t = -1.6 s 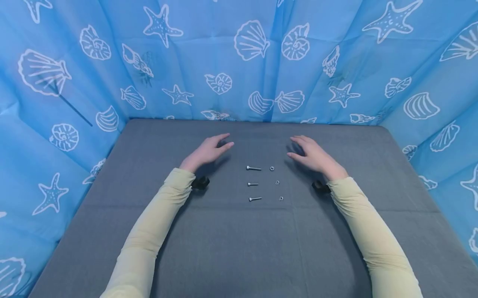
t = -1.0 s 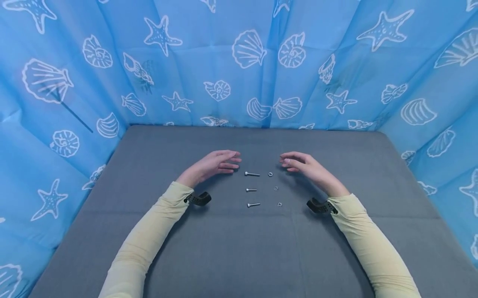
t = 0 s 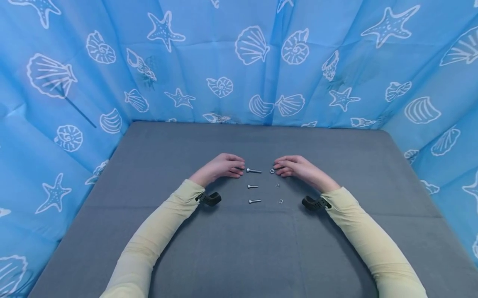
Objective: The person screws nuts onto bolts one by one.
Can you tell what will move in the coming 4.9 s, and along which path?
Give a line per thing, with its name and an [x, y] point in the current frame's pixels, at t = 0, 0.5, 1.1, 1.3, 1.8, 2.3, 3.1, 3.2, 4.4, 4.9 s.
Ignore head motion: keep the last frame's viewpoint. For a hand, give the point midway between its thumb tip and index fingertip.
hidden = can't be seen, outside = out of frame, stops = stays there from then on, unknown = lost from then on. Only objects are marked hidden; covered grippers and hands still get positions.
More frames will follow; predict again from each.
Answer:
long silver bolt: [254, 171] [254, 171] [254, 171] [254, 171] [254, 171] [254, 170] [255, 164] [255, 164] [261, 160] [261, 160]
large silver hex nut: [272, 171] [272, 171] [272, 171] [272, 171] [272, 172] [272, 169] [273, 162] [273, 161] [269, 158] [267, 159]
left hand: [249, 163] [253, 167] [253, 171] [253, 171] [253, 171] [253, 171] [253, 166] [254, 165] [259, 161] [259, 159]
right hand: [282, 162] [279, 167] [276, 171] [276, 172] [276, 172] [278, 169] [278, 162] [278, 162] [273, 156] [273, 158]

